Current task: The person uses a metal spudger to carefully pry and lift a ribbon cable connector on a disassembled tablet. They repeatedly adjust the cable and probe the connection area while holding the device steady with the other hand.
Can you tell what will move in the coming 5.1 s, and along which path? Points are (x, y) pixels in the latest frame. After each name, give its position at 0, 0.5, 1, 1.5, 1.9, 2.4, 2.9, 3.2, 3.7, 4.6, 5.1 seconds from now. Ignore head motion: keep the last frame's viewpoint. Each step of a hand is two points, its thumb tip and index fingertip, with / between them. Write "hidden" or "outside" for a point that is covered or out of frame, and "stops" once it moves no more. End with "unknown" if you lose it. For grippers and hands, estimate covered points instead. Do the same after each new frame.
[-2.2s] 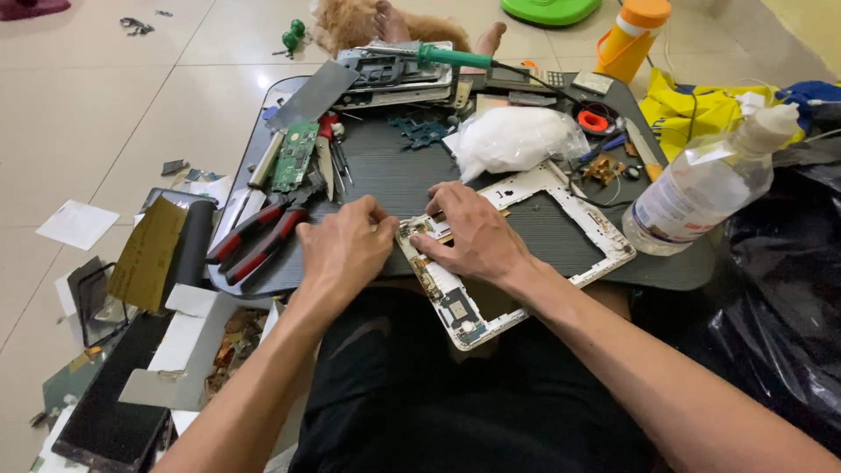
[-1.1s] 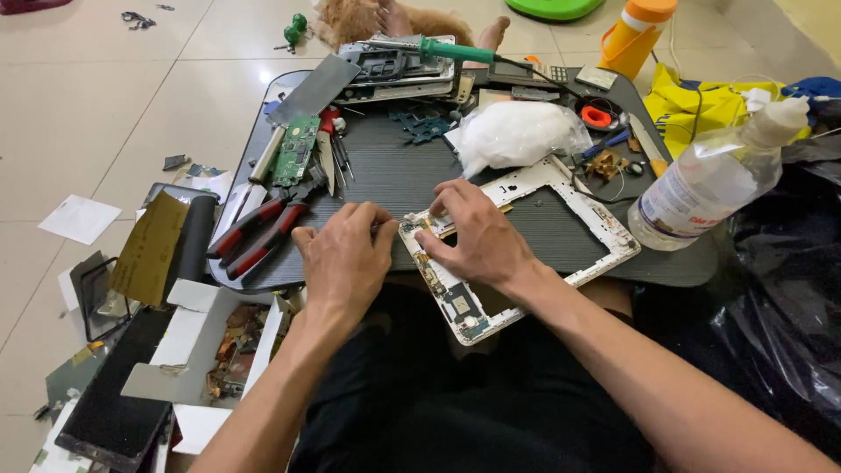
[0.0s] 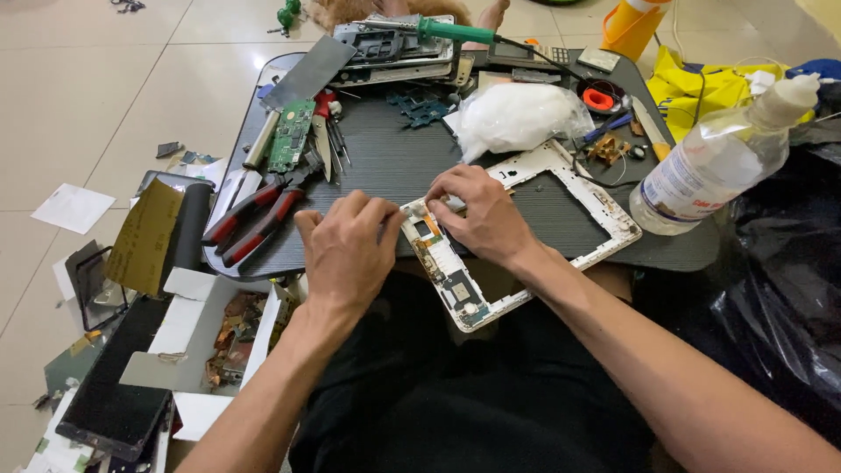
small metal spudger: hidden hidden hidden hidden hidden (402, 194) (411, 210) hidden hidden hidden hidden
left hand: (402, 209)/(394, 211) (407, 212)/(397, 213) (419, 233)/(407, 229) (414, 237)/(403, 234) (410, 209)/(398, 211) (393, 196)/(387, 200) (409, 214)/(399, 214) (411, 205)/(398, 213) stops
right hand: (431, 202)/(431, 204) (430, 202)/(429, 207) (431, 200)/(429, 203) (431, 200)/(429, 203) (429, 204)/(430, 204) (429, 208)/(430, 201) (430, 212)/(447, 226) (418, 222)/(431, 201) stops

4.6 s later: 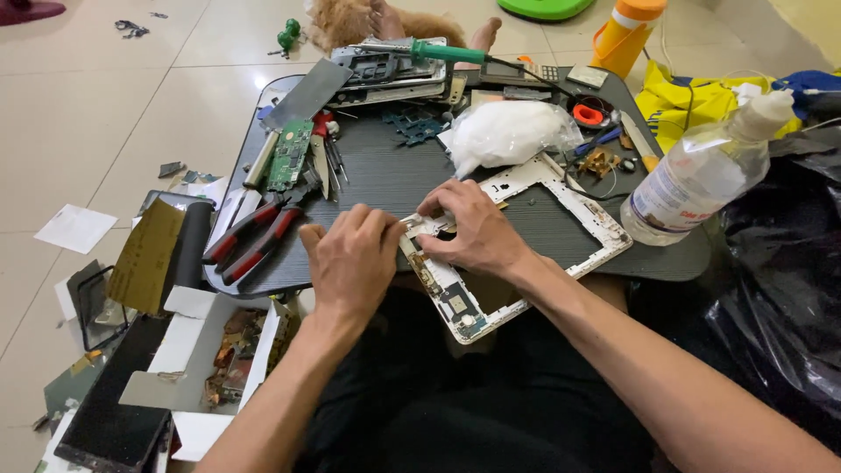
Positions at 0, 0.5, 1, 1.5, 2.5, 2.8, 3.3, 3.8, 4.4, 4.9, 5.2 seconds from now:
left hand: (405, 219)/(391, 222) (407, 220)/(394, 223) (405, 216)/(395, 224) (410, 220)/(396, 225) (400, 223)/(385, 230) (394, 227)/(384, 229) (394, 228)/(385, 233) (386, 230)/(383, 235) (394, 226)/(384, 234) (405, 229)/(394, 235) (399, 233)/(392, 235)

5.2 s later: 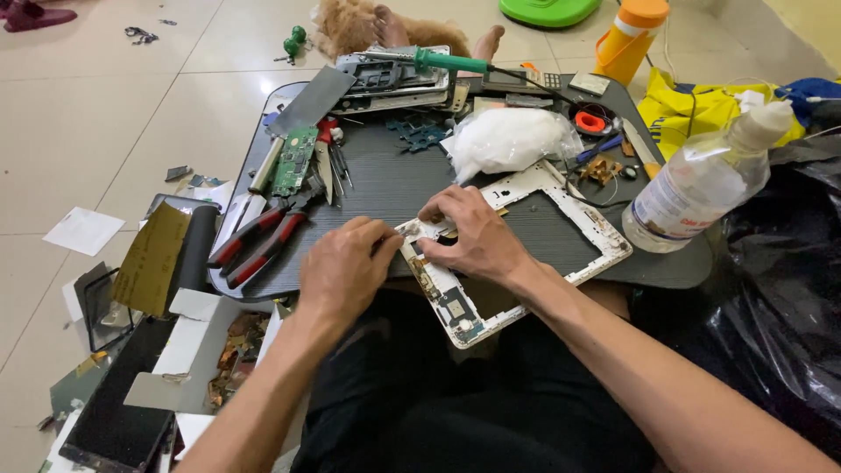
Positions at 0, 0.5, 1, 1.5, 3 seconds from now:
left hand: (399, 240)/(392, 242) (399, 225)/(394, 231) (400, 203)/(397, 208) (393, 212)/(390, 213) (396, 211)/(391, 212)
right hand: (417, 241)/(424, 220) (421, 233)/(428, 216) (409, 234)/(421, 202) (416, 212)/(429, 213) (420, 216)/(420, 193)

